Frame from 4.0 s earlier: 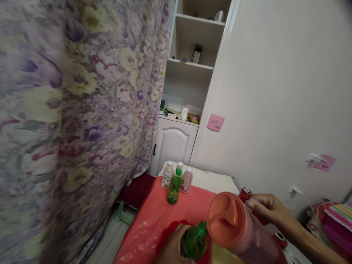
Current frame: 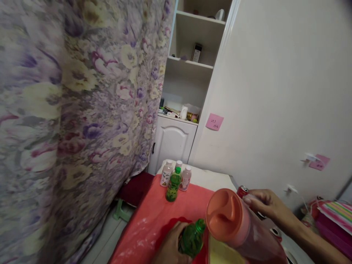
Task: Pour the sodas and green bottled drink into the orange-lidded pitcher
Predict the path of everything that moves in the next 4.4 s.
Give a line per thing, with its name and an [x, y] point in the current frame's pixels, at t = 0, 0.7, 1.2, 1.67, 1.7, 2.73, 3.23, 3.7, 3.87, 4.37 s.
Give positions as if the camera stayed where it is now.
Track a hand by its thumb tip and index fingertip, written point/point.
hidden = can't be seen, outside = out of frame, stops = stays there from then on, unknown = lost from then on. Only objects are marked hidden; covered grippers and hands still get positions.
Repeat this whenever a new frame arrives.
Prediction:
orange-lidded pitcher: [243, 230] [243, 229] [242, 230] [242, 230] [242, 230] [244, 230] [243, 230] [241, 231] [239, 232] [231, 233]

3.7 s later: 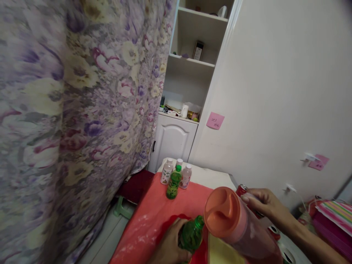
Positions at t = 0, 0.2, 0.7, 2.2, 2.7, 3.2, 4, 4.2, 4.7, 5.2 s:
orange-lidded pitcher: [241, 228] [238, 228] [230, 229] [235, 234] stops
green plastic bottle: [191, 234] [191, 234] [191, 233] [185, 228] [186, 226] [186, 225] [188, 227] [188, 229] [187, 231] [189, 234]
left hand: [188, 260]/[194, 228] [188, 260]/[193, 227] [187, 259]/[192, 227] [187, 239]/[187, 215] [189, 236]/[187, 213] [190, 234]/[186, 212] [194, 235]/[188, 212] [193, 238]/[188, 214] [192, 240]/[188, 216] [193, 246]/[190, 218]
right hand: [242, 195]/[256, 210] [242, 196]/[256, 210] [243, 199]/[255, 214] [266, 228]/[263, 236] unknown

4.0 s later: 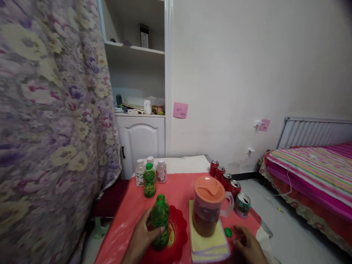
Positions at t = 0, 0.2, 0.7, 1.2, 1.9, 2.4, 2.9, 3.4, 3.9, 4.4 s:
green plastic bottle: [160, 221] [161, 222] [159, 225] [162, 227] [162, 228] [163, 227] [163, 229] stops
green bottle cap: [228, 232] [228, 232] hidden hidden [171, 203] [168, 203] [163, 207] [164, 208] [163, 209] [165, 206]
left hand: [166, 226]/[161, 208] [165, 228]/[161, 209] [164, 231]/[161, 211] [166, 235]/[163, 212] [165, 243]/[165, 216] [164, 245]/[165, 217] [163, 246]/[166, 217] stops

